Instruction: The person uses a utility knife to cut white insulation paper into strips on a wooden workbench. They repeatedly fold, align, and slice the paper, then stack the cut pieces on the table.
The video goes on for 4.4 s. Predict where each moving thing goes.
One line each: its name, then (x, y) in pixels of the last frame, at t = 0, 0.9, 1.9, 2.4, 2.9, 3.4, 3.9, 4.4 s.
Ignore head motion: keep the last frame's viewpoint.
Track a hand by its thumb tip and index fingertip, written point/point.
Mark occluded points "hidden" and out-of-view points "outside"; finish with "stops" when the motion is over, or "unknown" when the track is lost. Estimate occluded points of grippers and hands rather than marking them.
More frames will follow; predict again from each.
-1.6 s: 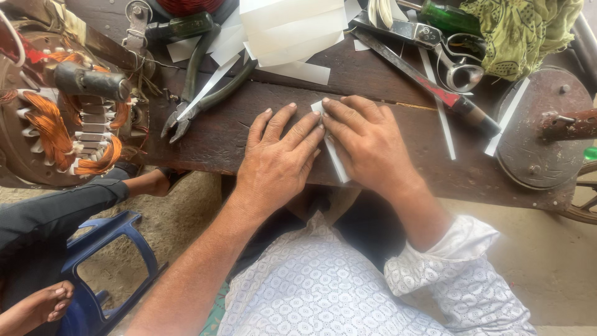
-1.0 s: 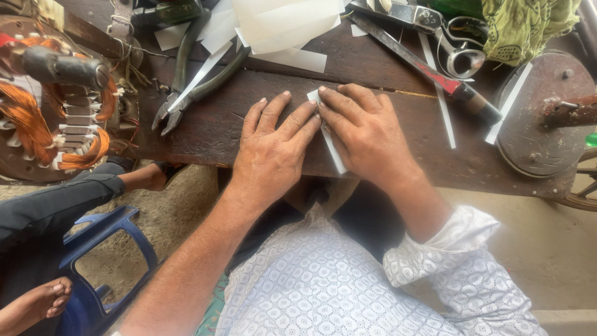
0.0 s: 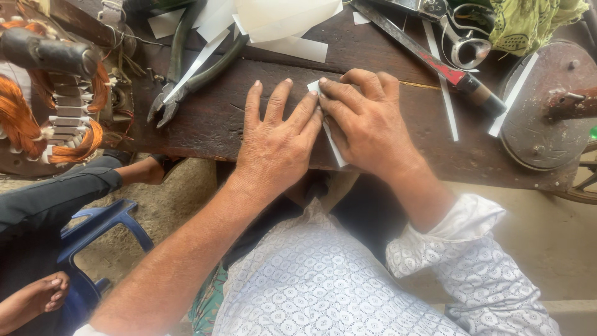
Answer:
long knife with dark handle and red tape: (431, 59) (433, 45) (441, 84) (451, 141) (427, 93) (421, 90) (405, 45) (411, 77)
narrow folded white paper strip: (327, 126) (325, 109) (328, 107) (324, 104) (316, 103) (310, 99) (311, 100) (309, 93)
left hand: (306, 129)/(315, 108) (331, 135)/(321, 99) (331, 138)/(325, 98) (332, 138)/(318, 86) (322, 137)/(324, 90) (320, 133)/(303, 89) (320, 132)/(294, 84) (312, 121)/(300, 69)
right hand: (325, 116)/(322, 96) (380, 39)/(395, 17) (371, 46)/(370, 27) (370, 116)/(366, 96) (344, 119)/(341, 111) (331, 115)/(331, 108) (308, 45)/(315, 36) (325, 91)/(313, 82)

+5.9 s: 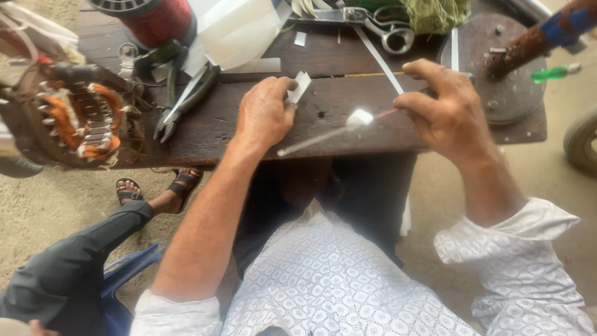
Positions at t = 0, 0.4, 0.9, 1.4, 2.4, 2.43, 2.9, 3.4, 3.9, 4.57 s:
long knife with dark handle and red tape: (373, 119) (388, 141) (390, 156) (412, 160) (408, 156) (408, 156) (408, 159) (404, 164) (353, 164) (371, 181)
narrow folded white paper strip: (298, 90) (274, 91) (275, 116) (353, 133) (356, 125) (356, 125) (357, 128) (354, 134) (347, 137) (339, 131)
left hand: (291, 104)/(291, 87) (262, 106)/(258, 93) (258, 128)/(260, 124) (338, 139)/(328, 134) (336, 154)/(347, 130) (336, 154)/(346, 131) (334, 150)/(348, 137) (334, 149)/(352, 141) (333, 151)/(349, 141) (330, 159)/(346, 112)
right hand: (403, 106)/(402, 102) (397, 144)/(405, 142) (416, 160)/(419, 155) (430, 166)/(441, 171) (439, 160)/(449, 167) (439, 159)/(450, 167) (434, 163)/(448, 169) (423, 170)/(441, 175) (362, 169)/(381, 177) (381, 189)/(391, 184)

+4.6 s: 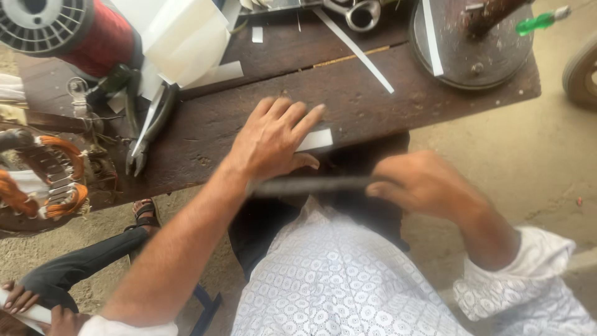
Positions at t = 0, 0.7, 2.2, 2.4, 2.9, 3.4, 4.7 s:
long knife with dark handle and red tape: (356, 184) (425, 81) (347, 66) (343, 52) (341, 44) (349, 45) (351, 84)
narrow folded white paper strip: (311, 141) (322, 135) (398, 41) stops
large folded white paper sheet: (179, 37) (179, 37) (176, 7) outside (210, 45) (235, 108) (272, 106)
left hand: (313, 164)/(320, 112) (304, 123)/(319, 115) (210, 71)/(154, 8) (190, 51)/outside (166, 39)/outside (218, 150)/(200, 128) (282, 143)/(285, 116)
right hand: (367, 192)/(378, 183) (433, 127)/(440, 117) (376, 101)/(384, 81) (367, 90)/(376, 71) (363, 80)/(374, 49) (356, 54)/(352, 36) (280, 91)/(281, 82)

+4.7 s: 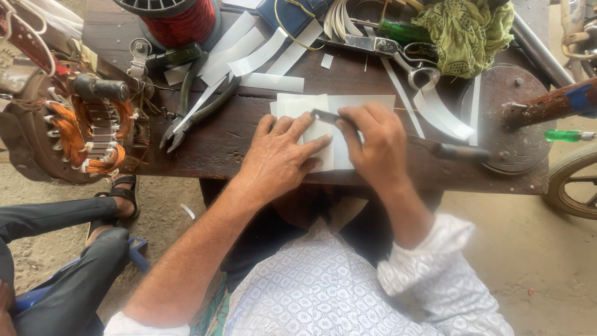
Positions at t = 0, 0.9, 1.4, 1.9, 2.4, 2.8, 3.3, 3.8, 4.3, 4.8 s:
long knife with dark handle and red tape: (407, 139) (417, 126) (419, 144) (418, 174) (446, 129) (434, 134) (421, 141) stops
large folded white paper sheet: (328, 133) (335, 130) (336, 138) (338, 141) (339, 152) (360, 157) (331, 133) (317, 137) (309, 134) (308, 137)
left hand: (316, 165)/(327, 142) (319, 162)/(319, 131) (318, 167)/(323, 116) (315, 156)/(325, 130) (297, 182)/(329, 149) (291, 163)/(307, 152) (292, 128)/(292, 86) (311, 161)/(330, 143) (299, 152)/(296, 133) (302, 167)/(292, 141)
right hand: (339, 121)/(343, 114) (349, 107)/(359, 106) (357, 114)/(354, 105) (356, 178)/(343, 176) (386, 108)/(389, 106) (395, 113)/(361, 100) (363, 151)/(362, 126) (357, 143)/(343, 142) (318, 139)/(329, 116) (327, 126)/(329, 107)

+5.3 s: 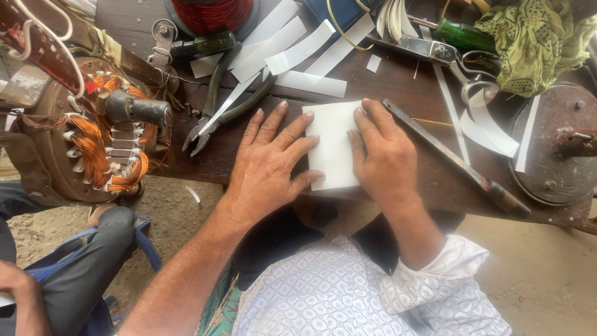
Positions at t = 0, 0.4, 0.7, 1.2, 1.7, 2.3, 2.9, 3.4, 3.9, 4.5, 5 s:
long knife with dark handle and red tape: (454, 159) (454, 159) (454, 159) (454, 159) (454, 159) (454, 159) (456, 158) (451, 189) (435, 153) (437, 150) (444, 190)
large folded white paper sheet: (334, 146) (336, 148) (335, 146) (334, 143) (331, 139) (338, 141) (339, 135) (335, 127) (330, 128) stops
left hand: (323, 176)/(315, 141) (321, 180)/(321, 146) (320, 182)/(320, 148) (321, 178)/(319, 143) (314, 169)/(326, 131) (317, 166)/(331, 132) (351, 174)/(361, 134) (348, 171)/(349, 128) (344, 171)/(331, 138) (344, 172)/(346, 105) (342, 172)/(345, 120)
right hand: (352, 131)/(358, 111) (355, 136)/(362, 117) (353, 132)/(359, 113) (350, 130)/(357, 112) (346, 126)/(351, 107) (360, 198)/(360, 190) (400, 101)/(402, 99) (373, 165)/(373, 160) (364, 122)/(372, 122) (369, 100)/(367, 93) (367, 168)/(365, 164)

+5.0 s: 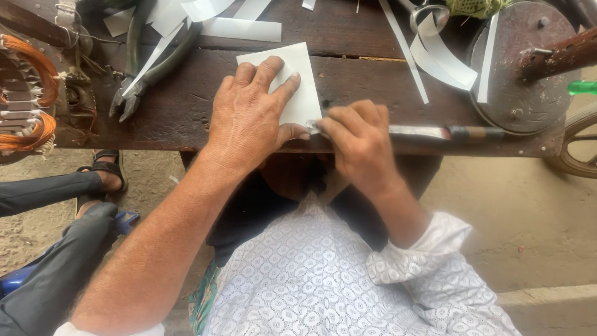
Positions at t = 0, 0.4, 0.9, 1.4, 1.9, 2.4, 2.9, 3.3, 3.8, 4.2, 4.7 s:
long knife with dark handle and red tape: (404, 132) (425, 123) (419, 99) (436, 107) (387, 145) (376, 153) (406, 161) (404, 160) (399, 167) (372, 172) (327, 218)
large folded white paper sheet: (280, 91) (280, 97) (278, 104) (268, 112) (271, 112) (283, 117) (317, 117) (312, 118) (305, 119) (305, 117) (314, 114)
left hand: (302, 136)/(293, 79) (280, 112)/(312, 82) (276, 121)/(312, 92) (270, 126)/(291, 87) (274, 122)/(298, 81) (281, 104)/(282, 99) (323, 93)/(312, 96) (317, 103)/(306, 97) (327, 134)/(330, 114) (328, 135)/(334, 115) (323, 164)/(337, 98)
right hand: (321, 124)/(318, 119) (347, 98)/(341, 96) (429, 127)/(447, 109) (465, 138)/(476, 131) (406, 184)/(422, 164) (399, 191)/(392, 185) (419, 192)/(428, 178) (422, 183)/(428, 164) (420, 175)/(438, 182) (392, 180)/(412, 187) (374, 206)/(379, 203)

